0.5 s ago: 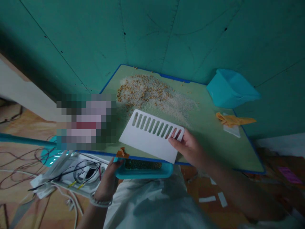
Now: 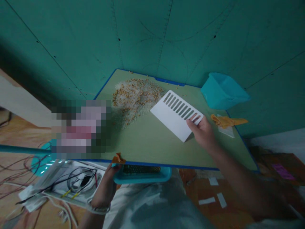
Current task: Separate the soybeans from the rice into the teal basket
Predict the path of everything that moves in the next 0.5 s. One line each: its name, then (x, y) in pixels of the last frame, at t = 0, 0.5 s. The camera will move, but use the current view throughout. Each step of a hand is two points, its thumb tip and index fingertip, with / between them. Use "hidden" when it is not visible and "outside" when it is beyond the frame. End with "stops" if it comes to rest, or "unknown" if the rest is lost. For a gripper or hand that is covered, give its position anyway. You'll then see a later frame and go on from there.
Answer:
white slotted plastic scraper: (177, 114) (177, 98)
right hand: (186, 120)/(190, 119) (187, 105)/(191, 98)

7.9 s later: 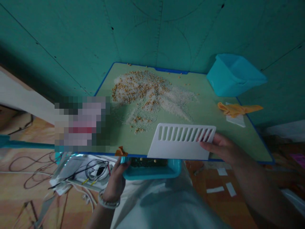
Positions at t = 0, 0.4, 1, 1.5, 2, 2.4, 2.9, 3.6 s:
white slotted plastic scraper: (181, 141) (168, 112) (151, 113) (153, 126) (156, 134) (156, 140) (168, 110) (161, 106)
teal basket with dark mesh bottom: (151, 167) (147, 167) (144, 166) (147, 167) (153, 167) (153, 169) (152, 168) (151, 168)
left hand: (130, 160)/(130, 154) (125, 161)/(125, 149) (123, 161)/(124, 149) (125, 160)/(127, 150) (130, 161)/(133, 155) (130, 161)/(132, 152) unknown
right hand: (197, 142)/(193, 140) (181, 117)/(179, 114) (164, 116)/(163, 112) (167, 127)/(166, 123) (171, 136)/(170, 132) (172, 140)/(168, 135) (182, 118)/(180, 114) (173, 111)/(172, 108)

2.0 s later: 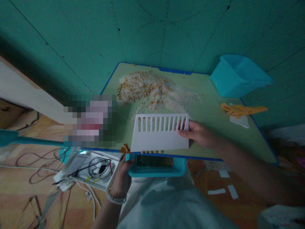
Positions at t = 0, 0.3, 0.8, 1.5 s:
white slotted plastic scraper: (160, 132) (160, 138) (172, 108) (165, 105)
right hand: (176, 134)/(174, 131) (176, 138)/(172, 134) (187, 117)/(185, 114) (177, 110)/(176, 107)

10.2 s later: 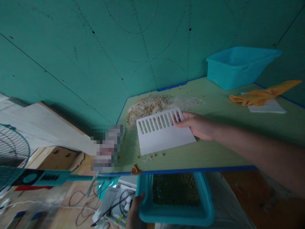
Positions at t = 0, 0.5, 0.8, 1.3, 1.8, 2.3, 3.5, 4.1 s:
white slotted plastic scraper: (163, 132) (163, 135) (164, 139) (165, 146) (166, 148) (167, 150) (164, 129) (162, 134)
right hand: (173, 127)/(172, 122) (173, 131)/(172, 125) (174, 133)/(171, 127) (177, 144)/(174, 139) (181, 147)/(176, 143) (182, 147)/(177, 144) (172, 125)/(171, 119) (171, 129)/(169, 122)

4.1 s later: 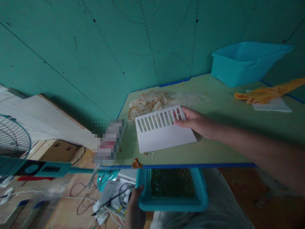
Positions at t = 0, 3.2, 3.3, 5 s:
white slotted plastic scraper: (163, 129) (201, 115) (201, 112) (166, 108)
right hand: (173, 124)/(171, 117) (211, 113)/(214, 110) (211, 108)/(213, 105) (181, 108)/(183, 107)

